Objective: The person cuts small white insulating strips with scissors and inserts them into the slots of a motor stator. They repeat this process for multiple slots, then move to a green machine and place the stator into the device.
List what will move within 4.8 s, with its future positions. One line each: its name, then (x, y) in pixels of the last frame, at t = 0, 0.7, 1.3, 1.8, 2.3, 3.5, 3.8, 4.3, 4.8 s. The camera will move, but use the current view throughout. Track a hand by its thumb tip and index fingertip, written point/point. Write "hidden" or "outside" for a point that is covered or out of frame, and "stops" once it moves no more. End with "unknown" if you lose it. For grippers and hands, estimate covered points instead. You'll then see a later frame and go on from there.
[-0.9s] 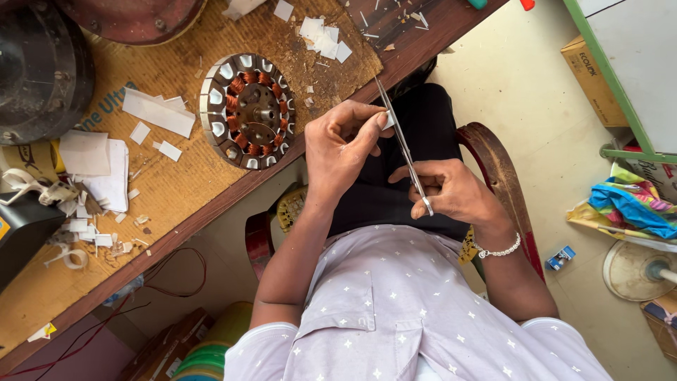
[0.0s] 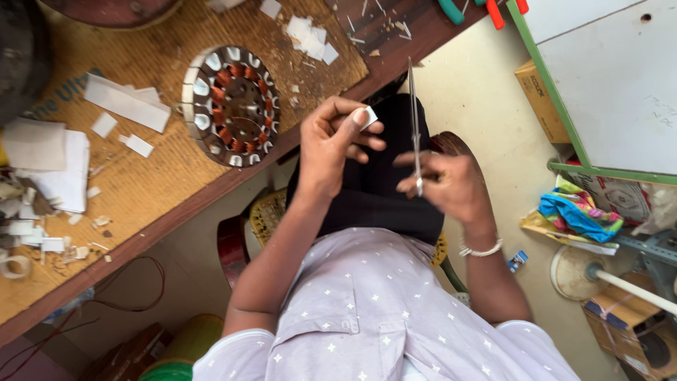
metal scissors: (416, 135) (368, 8) (381, 15) stops
small white insulating strip: (367, 116) (357, 165) hidden hidden (369, 187) (228, 147) hidden hidden hidden
motor stator with white slot insulation: (232, 106) (232, 106) (232, 106) (232, 106) (232, 106) (232, 100) (229, 91) (227, 105) (233, 103)
left hand: (364, 113)/(367, 114) (351, 170)/(351, 170) (377, 169)/(378, 165) (378, 208)/(363, 199) (372, 198)/(353, 201) (247, 147)/(207, 127) (249, 146)/(210, 119) (245, 141)/(206, 119) (232, 120)/(210, 117)
right hand: (401, 182)/(404, 159) (374, 58)/(374, 33) (388, 167)/(388, 157) (380, 187)/(387, 183) (379, 188)/(379, 180) (242, 149)/(245, 147) (231, 144)/(231, 140) (261, 162)/(242, 146) (385, 123)/(382, 117)

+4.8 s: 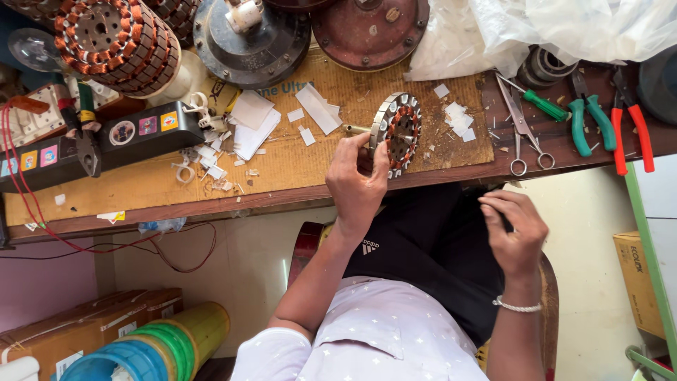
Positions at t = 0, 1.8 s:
motor stator with white slot insulation: (396, 134) (401, 158)
left hand: (383, 147)/(370, 138) (396, 161)/(370, 158)

